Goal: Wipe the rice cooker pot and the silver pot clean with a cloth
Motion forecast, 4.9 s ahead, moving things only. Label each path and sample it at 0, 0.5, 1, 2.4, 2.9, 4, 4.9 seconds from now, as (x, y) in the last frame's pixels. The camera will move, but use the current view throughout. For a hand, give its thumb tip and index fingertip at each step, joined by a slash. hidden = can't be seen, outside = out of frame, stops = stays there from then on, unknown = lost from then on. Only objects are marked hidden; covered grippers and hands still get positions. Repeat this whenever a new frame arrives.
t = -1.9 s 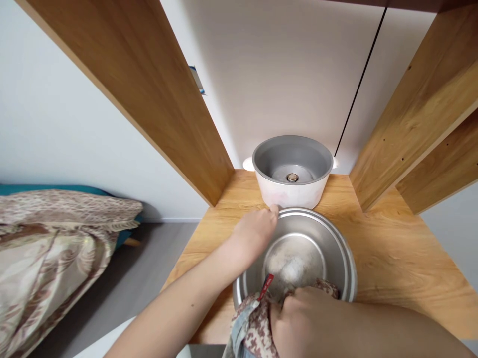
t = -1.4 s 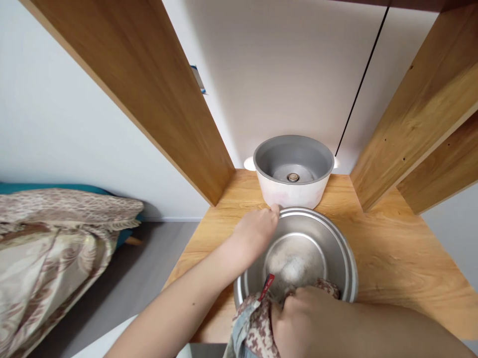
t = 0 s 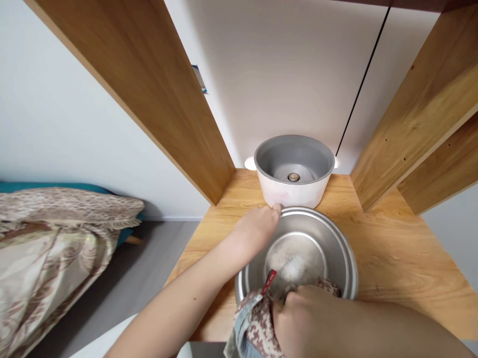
right hand: outside/(271, 344) outside/(274, 341) outside/(278, 343) outside/(273, 335) outside/(272, 333) outside/(270, 343) unknown

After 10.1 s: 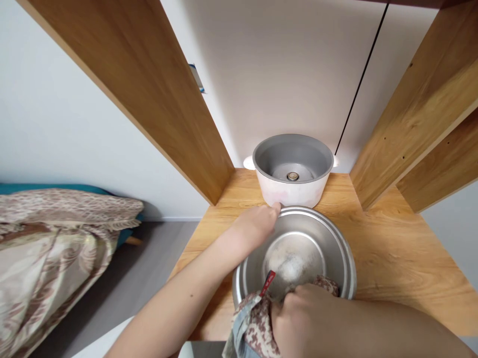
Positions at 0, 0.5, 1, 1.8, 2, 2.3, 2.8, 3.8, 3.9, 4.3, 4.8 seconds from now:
right hand: outside/(276, 343) outside/(274, 345) outside/(274, 343) outside/(271, 338) outside/(274, 339) outside/(271, 336) outside/(270, 334) outside/(271, 338) outside/(272, 339) outside/(274, 333) outside/(272, 333)

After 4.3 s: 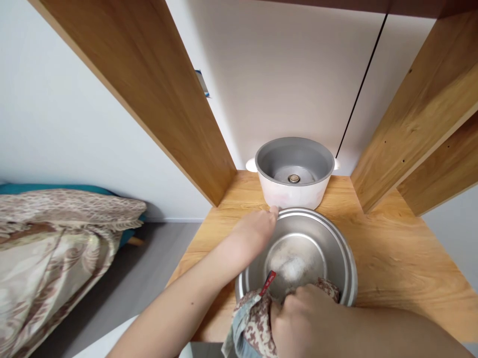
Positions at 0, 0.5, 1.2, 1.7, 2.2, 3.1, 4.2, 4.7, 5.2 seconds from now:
right hand: outside/(274, 336) outside/(272, 336) outside/(272, 338) outside/(276, 343) outside/(270, 343) outside/(273, 346) unknown

